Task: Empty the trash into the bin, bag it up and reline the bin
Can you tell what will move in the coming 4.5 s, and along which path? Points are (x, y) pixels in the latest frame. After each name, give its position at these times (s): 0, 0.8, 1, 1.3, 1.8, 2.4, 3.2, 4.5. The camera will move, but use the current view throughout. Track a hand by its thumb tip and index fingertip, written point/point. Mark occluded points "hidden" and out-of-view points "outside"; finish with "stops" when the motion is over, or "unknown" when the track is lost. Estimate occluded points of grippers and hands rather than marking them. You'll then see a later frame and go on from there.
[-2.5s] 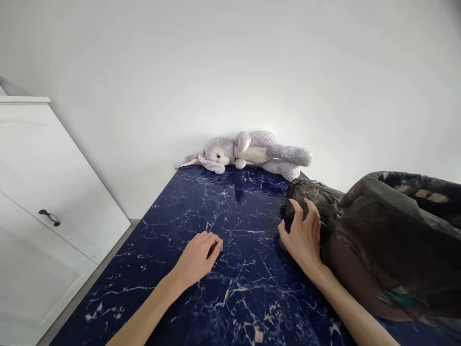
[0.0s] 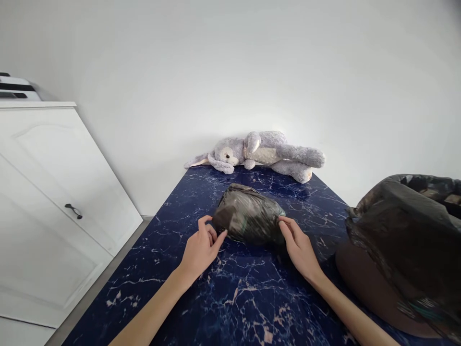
small black plastic bag: (249, 216) (237, 216) (239, 215) (238, 215) (238, 217) (238, 216) (237, 218) (240, 227)
left hand: (225, 233)/(215, 221) (243, 264)/(255, 248) (238, 257)/(248, 241) (236, 252)/(245, 239) (230, 244)/(238, 235) (227, 242)/(234, 239) (224, 238)/(226, 231) (226, 232)/(228, 246)
right hand: (282, 223)/(275, 220) (257, 267)/(243, 240) (258, 255)/(244, 237) (262, 248)/(249, 234) (258, 256)/(248, 243) (256, 255)/(248, 243) (255, 255)/(263, 262) (250, 271)/(243, 269)

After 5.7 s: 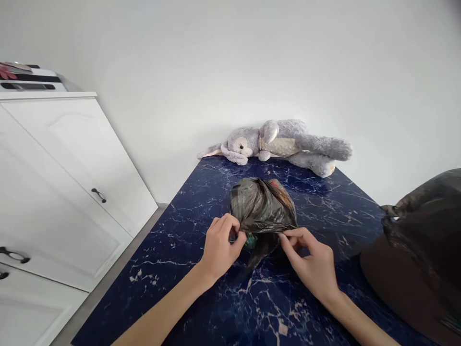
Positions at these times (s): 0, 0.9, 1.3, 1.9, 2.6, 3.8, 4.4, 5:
left hand: (237, 228)/(238, 237) (250, 235)/(246, 226) (242, 228)/(242, 228) (237, 222)/(237, 233) (236, 219)/(235, 231) (227, 214)/(228, 225) (223, 211)/(226, 221) (240, 235)/(248, 243)
right hand: (282, 235)/(284, 239) (274, 256)/(274, 261) (288, 233)/(289, 235) (281, 242)/(287, 242) (283, 242)/(274, 239) (274, 244)/(268, 229) (290, 246)/(291, 246) (288, 238)/(291, 230)

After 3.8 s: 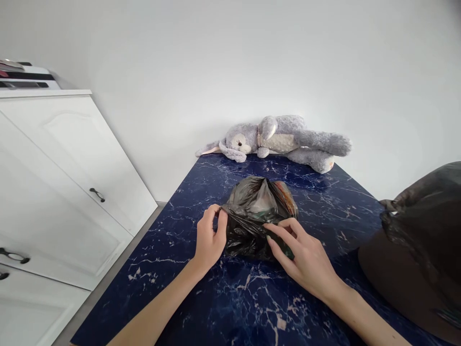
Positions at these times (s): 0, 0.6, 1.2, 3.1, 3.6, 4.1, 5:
small black plastic bag: (259, 214) (259, 217) (260, 217) (242, 206) (241, 216) (233, 229) (230, 240)
clear water bottle with teal cap: hidden hidden hidden hidden hidden (128, 292) (150, 217)
left hand: (224, 211)/(225, 222) (220, 208)/(223, 219) (237, 233)/(245, 240) (249, 225)/(260, 214) (228, 240)/(239, 238) (96, 231)/(87, 295) (147, 191)/(126, 182)
right hand: (272, 240)/(265, 225) (288, 243)/(289, 243) (286, 235)/(289, 227) (288, 223)/(282, 215) (279, 235)/(265, 229) stops

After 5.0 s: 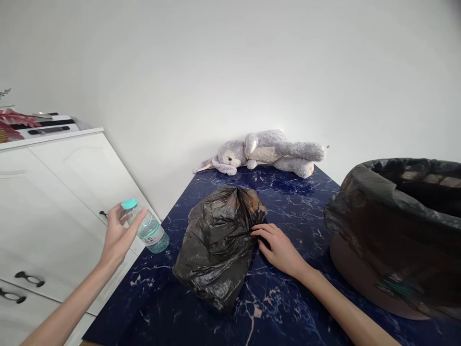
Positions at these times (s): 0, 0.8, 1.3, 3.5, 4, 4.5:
small black plastic bag: (218, 246) (219, 246) (216, 246) (210, 259) stops
left hand: (146, 208)/(131, 202) (203, 283)/(224, 261) (199, 233)/(196, 220) (102, 232)/(98, 235) unknown

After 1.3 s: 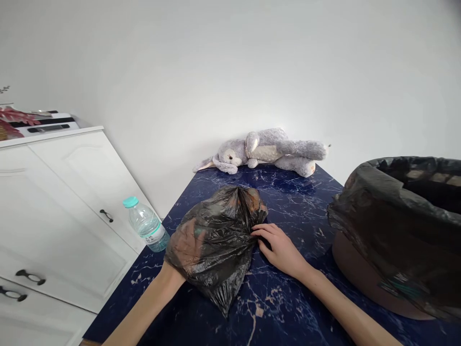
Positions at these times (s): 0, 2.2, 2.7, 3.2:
small black plastic bag: (218, 245) (211, 258) stops
left hand: (200, 231)/(197, 219) (103, 230)/(98, 233) unknown

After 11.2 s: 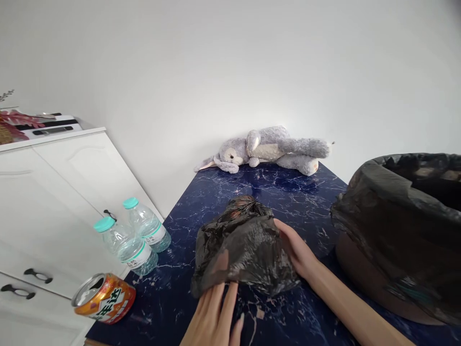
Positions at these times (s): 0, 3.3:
small black plastic bag: (245, 247) (221, 265)
right hand: (270, 219)/(266, 225) (252, 246)/(246, 230)

